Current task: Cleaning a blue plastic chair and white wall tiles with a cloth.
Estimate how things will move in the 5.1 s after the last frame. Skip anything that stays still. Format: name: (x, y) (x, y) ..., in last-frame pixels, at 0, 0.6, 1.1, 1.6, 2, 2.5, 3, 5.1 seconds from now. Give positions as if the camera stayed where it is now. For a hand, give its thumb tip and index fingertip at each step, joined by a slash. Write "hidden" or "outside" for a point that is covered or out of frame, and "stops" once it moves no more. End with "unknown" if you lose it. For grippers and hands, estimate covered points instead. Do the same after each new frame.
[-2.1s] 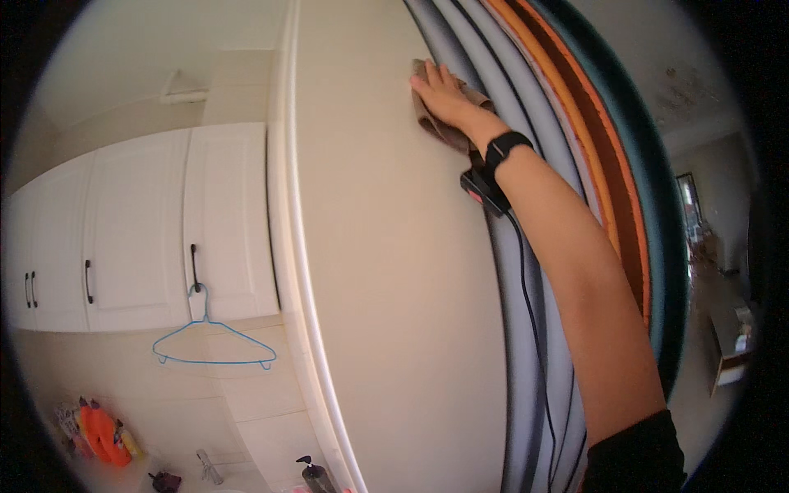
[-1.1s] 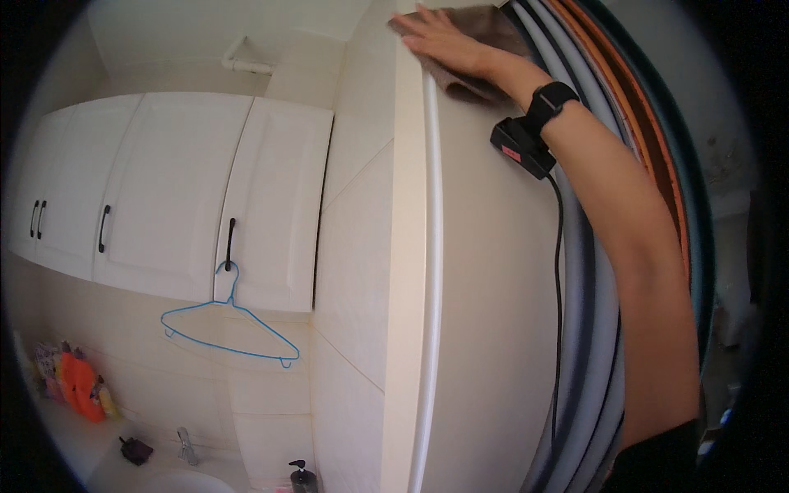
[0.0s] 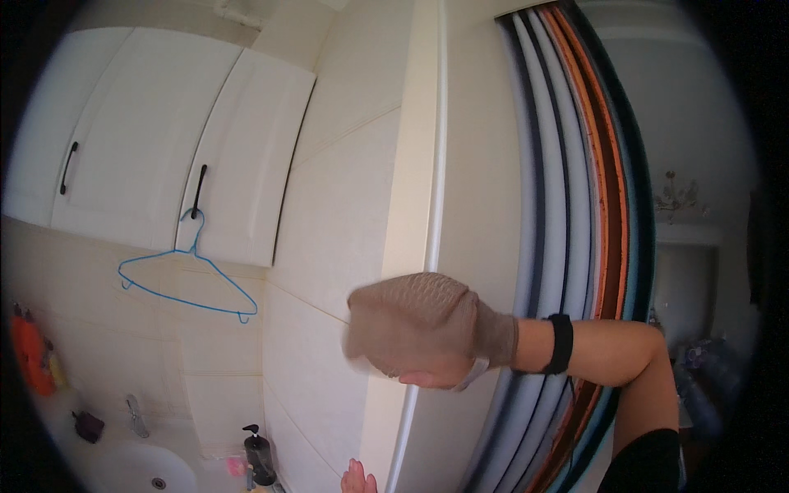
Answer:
brown cleaning cloth: (417, 323) (485, 222) (514, 200) (482, 381) (479, 400) outside (440, 423) outside
left hand: outside/(367, 473) outside/(348, 476) outside/(332, 483) outside/(320, 486) outside/(320, 484) outside outside outside/(343, 488)
right hand: (407, 347)/(371, 313) (426, 308)/(420, 250) (488, 194)/(491, 155) (473, 395)/(497, 362) (471, 382)/(495, 346) outside (385, 450)/(406, 415) outside

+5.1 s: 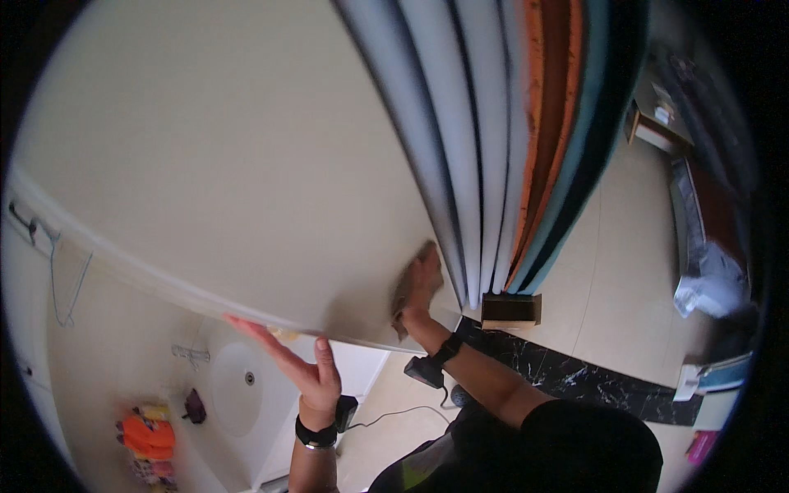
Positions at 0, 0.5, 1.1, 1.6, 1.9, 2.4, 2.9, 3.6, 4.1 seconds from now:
brown cleaning cloth: (413, 283) (432, 261) (420, 248) (415, 292) (440, 288) (436, 312) (431, 329) (421, 339) (429, 300)
left hand: (308, 339)/(236, 327) (301, 322)/(226, 328) (291, 346)/(257, 342) (360, 364)/(321, 355) (370, 354)/(346, 335) (363, 342)/(325, 326) (368, 345)/(336, 329) (379, 342)/(347, 324) (385, 341)/(349, 338)
right hand: (396, 258)/(416, 236) (440, 238)/(427, 235) (427, 230)/(420, 215) (400, 291)/(418, 263) (426, 297)/(436, 270) (421, 311)/(435, 294) (405, 349)/(407, 339) (402, 345)/(398, 334) (410, 317)/(417, 300)

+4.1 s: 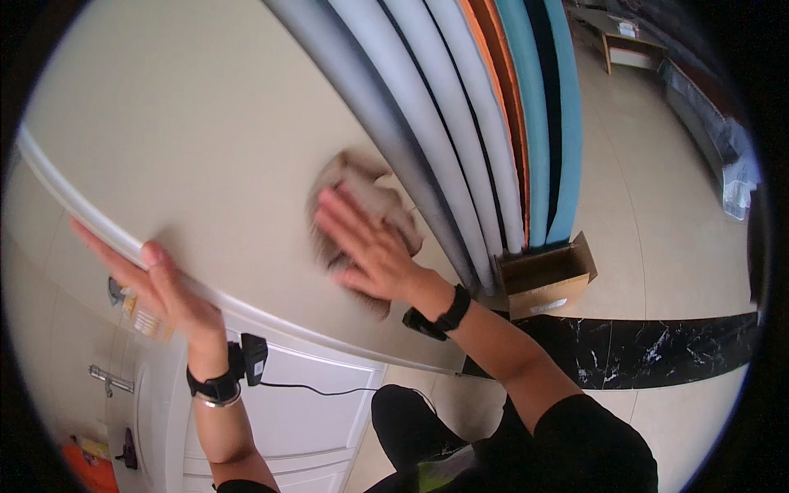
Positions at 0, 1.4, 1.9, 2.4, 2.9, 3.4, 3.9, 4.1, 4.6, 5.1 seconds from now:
brown cleaning cloth: (364, 224) (469, 338) (453, 344) (429, 327) (444, 396) (270, 365) (366, 331) (386, 334) (416, 357) (422, 361)
right hand: (340, 275)/(328, 215) (468, 326)/(468, 327) (448, 333)/(451, 327) (398, 364)/(426, 329) (436, 376)/(432, 377) (376, 397)/(352, 356) (311, 347)/(313, 266) (323, 341)/(343, 245) (333, 295)/(330, 244) (331, 317)/(335, 239)

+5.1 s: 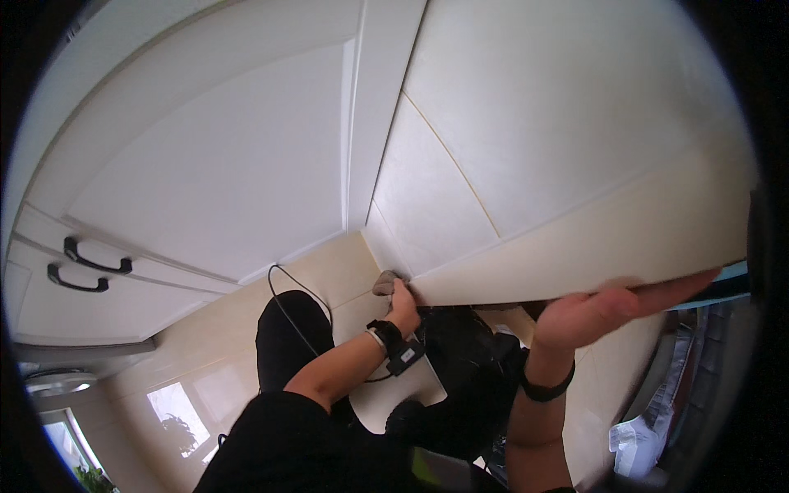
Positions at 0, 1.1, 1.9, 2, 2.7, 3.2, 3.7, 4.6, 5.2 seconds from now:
brown cleaning cloth: (388, 285) (397, 267) (430, 172) (418, 263) hidden hidden (64, 103) (72, 87) (74, 82)
left hand: (403, 280)/(420, 285) (418, 270)/(434, 274) (456, 233)/(436, 254) (409, 221)/(415, 260) unknown
right hand: (632, 315)/(713, 269) (611, 316)/(704, 249) (655, 357)/(658, 276) (665, 366)/(656, 296) unknown

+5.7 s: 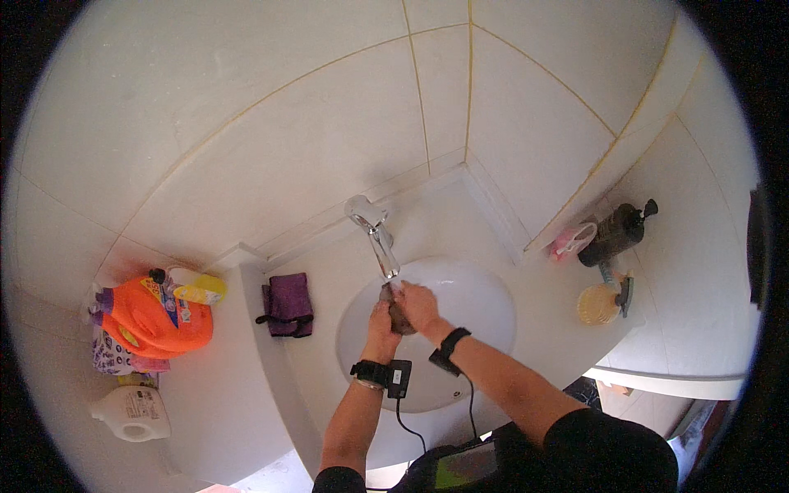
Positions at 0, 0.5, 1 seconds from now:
brown cleaning cloth: (397, 311) (396, 299) (385, 298)
left hand: (387, 294)/(396, 289) (379, 292)/(371, 282) (379, 289)/(390, 281)
right hand: (396, 286)/(404, 287) (405, 299)/(409, 283) (381, 298)/(388, 294)

